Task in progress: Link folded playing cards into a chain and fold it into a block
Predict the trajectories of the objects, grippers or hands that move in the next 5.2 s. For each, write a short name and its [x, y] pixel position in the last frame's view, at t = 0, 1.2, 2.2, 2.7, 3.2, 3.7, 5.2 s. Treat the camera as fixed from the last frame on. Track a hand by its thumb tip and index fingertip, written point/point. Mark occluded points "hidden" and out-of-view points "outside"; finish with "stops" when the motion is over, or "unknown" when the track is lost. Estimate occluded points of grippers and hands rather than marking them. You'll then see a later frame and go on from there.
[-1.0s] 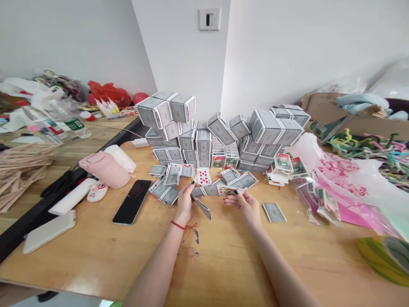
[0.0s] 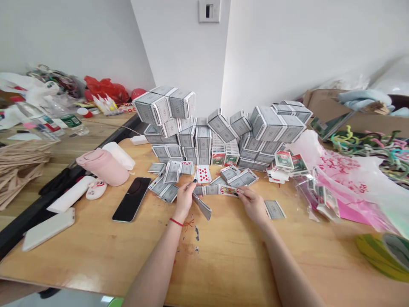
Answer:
chain of folded playing cards: [199, 200] [201, 202] [203, 203] [206, 205] [209, 204] [210, 204] [212, 206]
left hand: [197, 183]/[200, 185] [200, 184]/[202, 187] [203, 186]/[206, 190] [211, 194]/[211, 190] stops
right hand: [239, 194]/[236, 196] [238, 197]/[232, 195] [237, 197]/[230, 197] [235, 194]/[231, 196] [234, 195]/[228, 195] [234, 195]/[229, 195] [231, 195]/[223, 196]

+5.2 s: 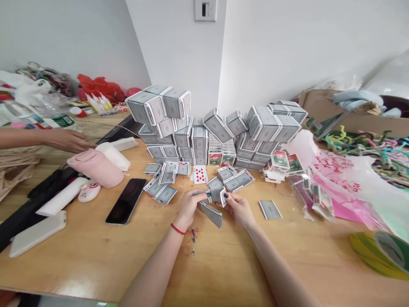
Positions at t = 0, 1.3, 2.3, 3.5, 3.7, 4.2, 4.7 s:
chain of folded playing cards: [208, 207] [199, 205] [209, 218] [192, 190] [189, 190] [188, 191] [192, 188]
folded grey-backed playing card: [223, 197] [217, 197] hidden hidden hidden [212, 184] [226, 195]
left hand: [208, 195]/[210, 193] [206, 195]/[205, 180] [219, 204]/[220, 208] [186, 183]/[194, 183] [184, 183]/[191, 182] [182, 182]/[186, 180] unknown
right hand: [227, 195]/[219, 197] [221, 200]/[215, 197] [225, 206]/[215, 200] [201, 189]/[201, 189] [201, 186]/[200, 189] [220, 185]/[219, 187] [233, 197]/[234, 196]

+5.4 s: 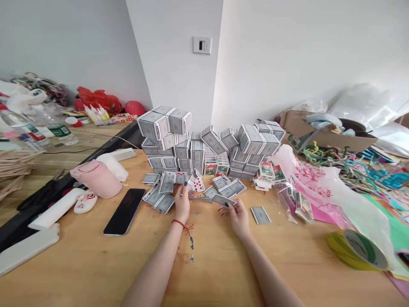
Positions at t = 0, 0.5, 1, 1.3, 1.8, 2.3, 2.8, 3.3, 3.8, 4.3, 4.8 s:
chain of folded playing cards: [195, 194] [194, 197] [195, 198] [194, 198] [194, 199] [195, 200] [195, 200] [202, 200] [201, 201] stops
folded grey-backed playing card: [223, 201] [220, 206] [219, 207] [218, 208] [215, 211] [211, 209] [212, 208] [216, 204] [212, 207] [210, 210] [209, 213]
left hand: [187, 187]/[190, 186] [188, 186]/[190, 186] [187, 186]/[190, 186] [187, 186]/[190, 186] [189, 187]/[192, 188] [190, 187]/[193, 188] [191, 187]/[195, 187] [198, 191]/[204, 191] [198, 191]/[201, 190] [197, 191]/[200, 190] [199, 192]/[203, 192]
right hand: [229, 204]/[230, 206] [231, 208]/[225, 209] [230, 212]/[223, 211] [229, 211]/[221, 211] [224, 213]/[216, 211] [219, 211]/[211, 211] [219, 207]/[216, 214] [223, 205]/[226, 193] [217, 211]/[213, 205] [215, 212]/[214, 220] [214, 214]/[209, 210]

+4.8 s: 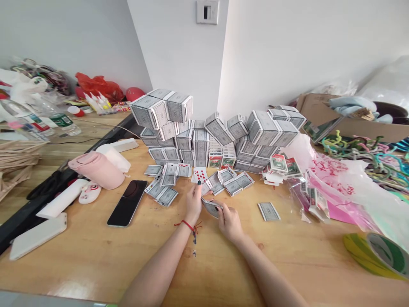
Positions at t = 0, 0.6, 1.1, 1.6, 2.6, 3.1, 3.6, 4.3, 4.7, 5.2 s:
chain of folded playing cards: [203, 198] [204, 198] [200, 196] [198, 196] [200, 200] [201, 199] [201, 200] [210, 213] [208, 220] [206, 225]
folded grey-backed playing card: [217, 187] [217, 187] [217, 187] [217, 187] [219, 192] [223, 188] [224, 182] [226, 191] [219, 192] [218, 192]
left hand: [202, 185]/[207, 186] [203, 185]/[208, 185] [196, 183]/[201, 180] [194, 183]/[200, 182] [195, 184]/[200, 183] [197, 185]/[202, 184] [198, 185]/[202, 183] [208, 195]/[211, 184] [211, 196]/[211, 180] [207, 189]/[207, 191]
right hand: [218, 209]/[213, 205] [220, 206]/[220, 214] [242, 196]/[240, 200] [214, 201]/[211, 190] [226, 190]/[223, 188] [223, 191]/[227, 192] [225, 189]/[226, 191] [222, 195]/[222, 188] [218, 197]/[216, 193] [220, 195]/[220, 198]

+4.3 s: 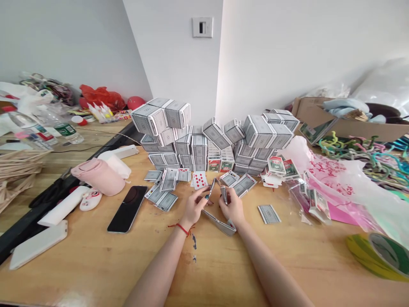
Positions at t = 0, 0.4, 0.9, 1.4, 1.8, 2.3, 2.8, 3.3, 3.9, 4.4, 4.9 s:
chain of folded playing cards: [210, 217] [208, 224] [206, 230] [201, 227] [198, 227] [198, 228] [198, 229] [199, 230] [200, 230] [202, 229] [201, 223]
folded grey-backed playing card: [224, 194] [218, 195] [217, 195] [218, 192] [219, 192] [219, 191] [218, 192] [217, 194] [214, 195] [212, 195] [205, 188]
left hand: [207, 199]/[210, 187] [210, 200]/[210, 184] [206, 193]/[207, 195] [203, 190]/[203, 193] [202, 190]/[204, 192] [203, 189]/[204, 191] [205, 192]/[208, 194] [206, 193]/[211, 197] [207, 193]/[214, 196] [205, 192]/[211, 195] [199, 188]/[203, 191]
right hand: [222, 199]/[221, 192] [218, 201]/[215, 196] [219, 198]/[220, 202] [221, 195]/[223, 201] [221, 195]/[223, 200] [222, 195]/[224, 200] [221, 196]/[224, 201] [221, 198]/[218, 198] [217, 200]/[214, 198] [216, 204]/[211, 194] [234, 198]/[230, 192]

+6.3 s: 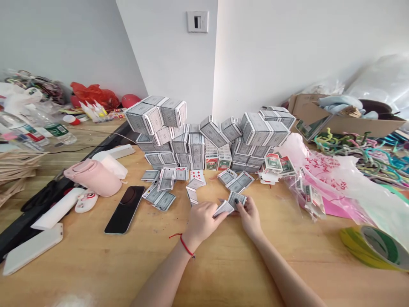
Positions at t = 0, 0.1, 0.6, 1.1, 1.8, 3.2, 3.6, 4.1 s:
chain of folded playing cards: [220, 208] [217, 203] [210, 205] [210, 206] [206, 208] [210, 212] stops
left hand: [225, 214]/[215, 218] [220, 208]/[211, 214] [208, 202]/[210, 192] [208, 202]/[211, 196] [205, 198]/[205, 197] [211, 204]/[211, 206] [211, 203]/[211, 206] [212, 205]/[213, 209]
right hand: [237, 202]/[238, 201] [233, 201]/[234, 200] [227, 198]/[226, 186] [227, 199]/[228, 190] [225, 204]/[224, 197] [228, 199]/[223, 193] stops

